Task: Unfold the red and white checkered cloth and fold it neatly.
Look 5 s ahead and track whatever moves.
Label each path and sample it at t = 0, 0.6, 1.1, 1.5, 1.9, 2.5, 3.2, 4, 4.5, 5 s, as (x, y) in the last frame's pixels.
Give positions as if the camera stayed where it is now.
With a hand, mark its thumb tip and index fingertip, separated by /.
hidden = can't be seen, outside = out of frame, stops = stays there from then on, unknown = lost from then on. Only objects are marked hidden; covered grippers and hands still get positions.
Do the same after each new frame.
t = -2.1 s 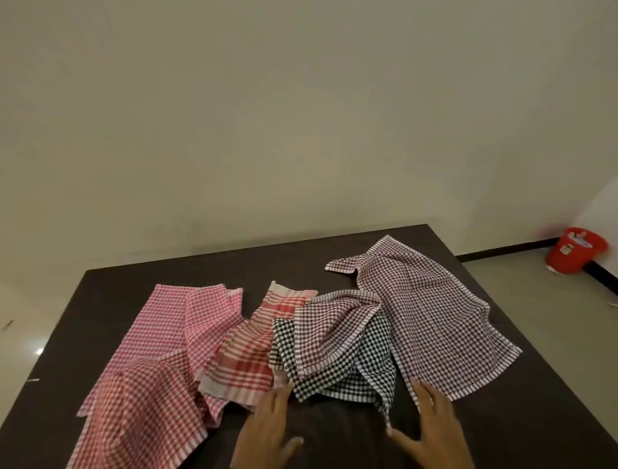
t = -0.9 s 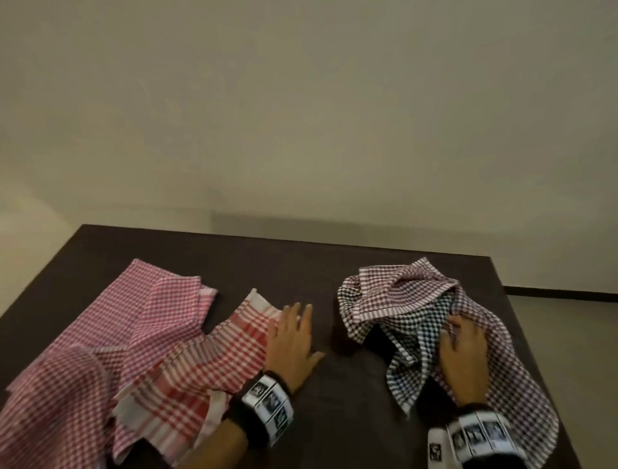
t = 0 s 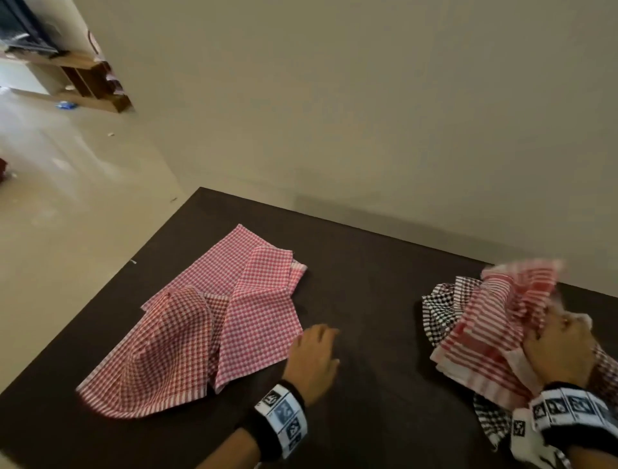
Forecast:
red and white checkered cloth: (154, 356) (154, 356) (154, 356) (255, 376) (245, 382) (253, 424) (227, 412) (278, 467) outside (245, 437)
pink and white checkered cloth: (246, 295) (247, 294) (256, 330) (384, 327) (456, 345) outside stops
red and white striped plaid cloth: (502, 329) (422, 394) (422, 394) (422, 394) (422, 394) (422, 394) (422, 394) hidden hidden hidden
left hand: (339, 358)/(339, 327) (246, 341)/(231, 323) (292, 403)/(296, 377) (281, 423)/(291, 368) (291, 377)/(301, 354) (264, 393)/(280, 394) (251, 359)/(251, 323) (216, 382)/(231, 377) (118, 372)/(125, 360) (112, 391)/(148, 350)
right hand: (533, 326)/(556, 307) (308, 394)/(320, 357) (286, 392)/(285, 358) (483, 361)/(461, 330) (524, 356)/(537, 333) (314, 466)/(303, 445) (277, 402)/(301, 418) outside outside outside

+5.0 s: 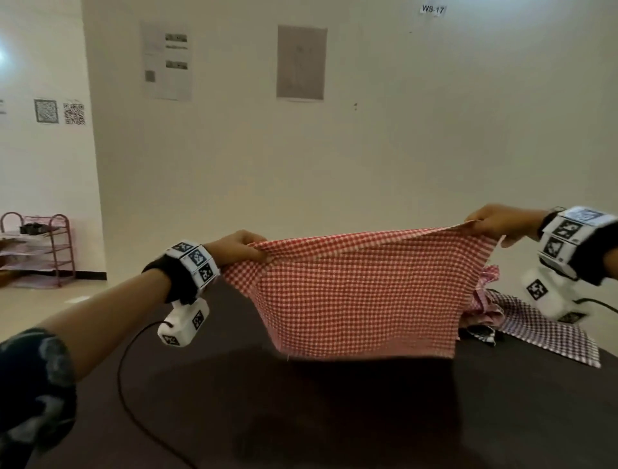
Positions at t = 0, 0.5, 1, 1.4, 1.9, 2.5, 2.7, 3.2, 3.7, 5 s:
red and white checkered cloth: (362, 295) (380, 334) (402, 372) (359, 317) (342, 303) (324, 392) (324, 392) (324, 392) (324, 392) (292, 388)
left hand: (274, 262)/(277, 259) (235, 314)/(233, 309) (287, 372)/(301, 364) (249, 272)/(254, 272) (201, 295)/(214, 289) (209, 383)/(211, 355) (277, 371)/(276, 346) (273, 372)/(268, 347) (243, 425)/(235, 396) (457, 402)/(454, 400)
right hand: (463, 233)/(471, 243) (467, 244)/(475, 247) (443, 263)/(451, 274) (454, 257)/(456, 258) (463, 277)/(444, 281) (433, 422)/(421, 390) (360, 404)/(352, 371) (379, 380)/(377, 356) (490, 445)/(514, 449) (427, 348)/(430, 360)

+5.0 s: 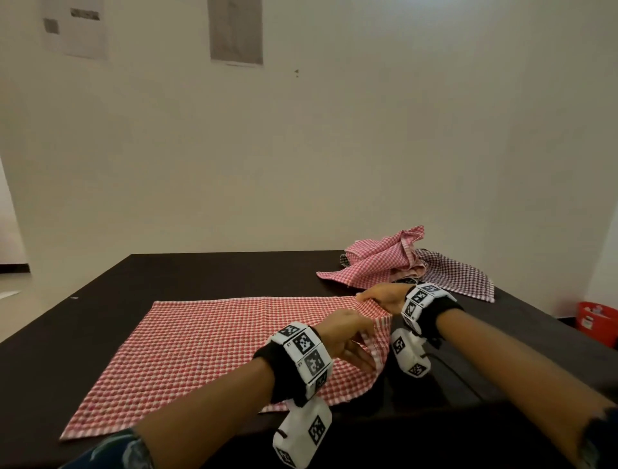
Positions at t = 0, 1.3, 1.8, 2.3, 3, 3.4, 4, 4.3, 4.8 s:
red and white checkered cloth: (232, 348) (182, 371) (186, 366) (187, 361) (193, 380) (203, 370) stops
left hand: (373, 339)/(369, 337) (114, 399)/(103, 420) (124, 370)/(113, 387) (115, 362)/(111, 367) (118, 356)/(114, 357) (164, 314)/(167, 310) (159, 309)/(159, 298) (166, 402)/(187, 385) (155, 460)/(175, 412)
right hand: (357, 300)/(360, 310) (144, 346)/(170, 330) (221, 406)/(222, 394) (237, 405)/(229, 398) (248, 363)/(251, 365) (254, 301)/(258, 297) (257, 315)/(258, 292) (254, 399)/(239, 394) (263, 426)/(256, 418)

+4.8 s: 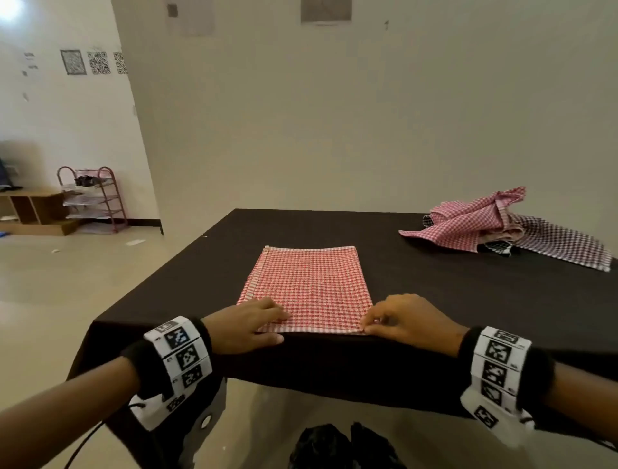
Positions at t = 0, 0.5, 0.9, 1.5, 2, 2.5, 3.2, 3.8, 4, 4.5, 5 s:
red and white checkered cloth: (309, 288) (310, 285) (311, 296) (320, 283) (316, 280) (316, 280) (323, 278) (271, 278) (276, 280) (282, 278) (261, 256)
left hand: (289, 336)/(294, 314) (272, 313)/(279, 309) (262, 289)/(259, 292) (283, 266)/(277, 261) (298, 299)/(289, 277) (304, 279)/(294, 266) (318, 248)/(318, 259) (252, 251)/(264, 263) (261, 275)/(256, 269) (261, 288)/(263, 280) (253, 247)/(256, 268)
right hand: (365, 329)/(358, 326) (370, 317)/(364, 317) (369, 291)/(374, 298) (364, 264)/(369, 260) (329, 306)/(345, 285) (311, 284)/(318, 267) (359, 286)/(360, 281) (259, 264)/(260, 262) (265, 269)/(257, 273) (297, 283)/(304, 274) (274, 247)/(270, 245)

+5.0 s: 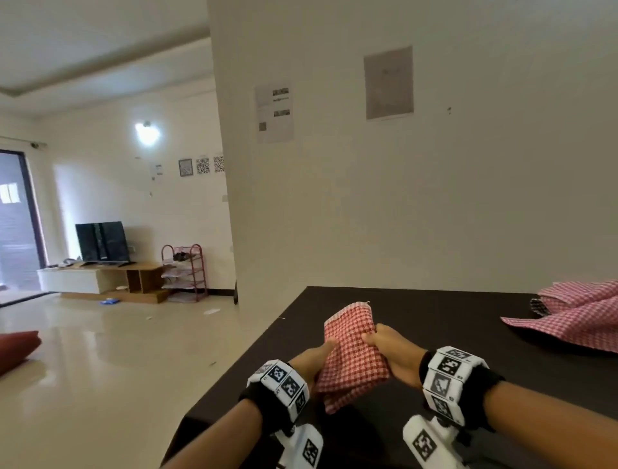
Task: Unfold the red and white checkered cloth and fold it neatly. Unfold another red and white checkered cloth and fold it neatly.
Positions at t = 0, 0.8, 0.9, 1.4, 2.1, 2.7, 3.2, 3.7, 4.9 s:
red and white checkered cloth: (351, 356) (262, 393) (284, 382) stops
pink and white checkered cloth: (575, 314) (575, 314) (575, 314) (575, 314) outside (595, 290) (560, 330) (526, 349) (457, 319)
left hand: (337, 339)/(340, 363) (258, 364)/(261, 337) (269, 368)/(279, 344) (272, 377)/(276, 365) (570, 310)/(548, 300) (551, 242)/(551, 254) (492, 238)/(483, 256) (536, 281)/(527, 265) (360, 255)/(368, 271)
right hand: (361, 341)/(356, 338) (277, 382)/(287, 354) (263, 390)/(269, 369) (308, 397)/(332, 371) outside (558, 283)/(574, 250) (498, 277)/(509, 284) (524, 256)/(530, 256) (596, 283)/(590, 287)

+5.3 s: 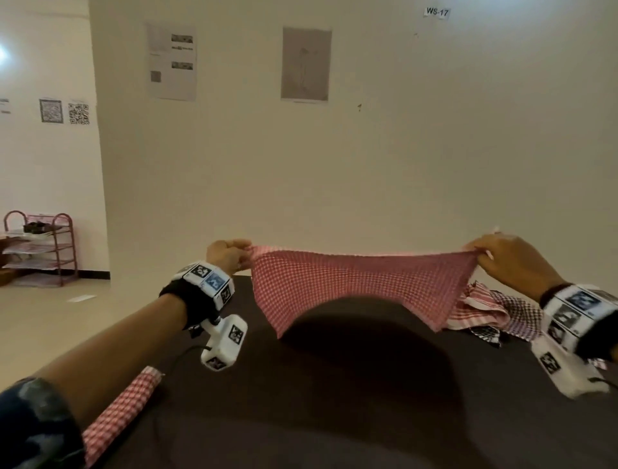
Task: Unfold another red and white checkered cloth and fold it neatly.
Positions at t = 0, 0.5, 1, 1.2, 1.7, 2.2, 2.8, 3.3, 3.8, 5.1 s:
pink and white checkered cloth: (359, 280) (369, 385) (354, 394) (354, 387) (356, 394) (356, 394) (343, 379) (340, 383) (326, 382) (290, 384)
left hand: (245, 260)/(249, 250) (203, 405)/(233, 401) (293, 329)/(295, 313) (288, 324)/(293, 313) (280, 322)/(286, 303) (331, 366)/(324, 343) (435, 450)/(423, 421) (491, 453)/(471, 433) (510, 391)/(515, 399) (202, 405)/(216, 381)
right hand: (474, 253)/(464, 249) (546, 427)/(529, 443) (396, 366)/(390, 345) (403, 359)/(402, 338) (391, 355)/(390, 326) (456, 376)/(473, 359) (540, 456)/(556, 461) (534, 435)/(544, 441) (512, 359)/(516, 368) (218, 327)/(238, 315)

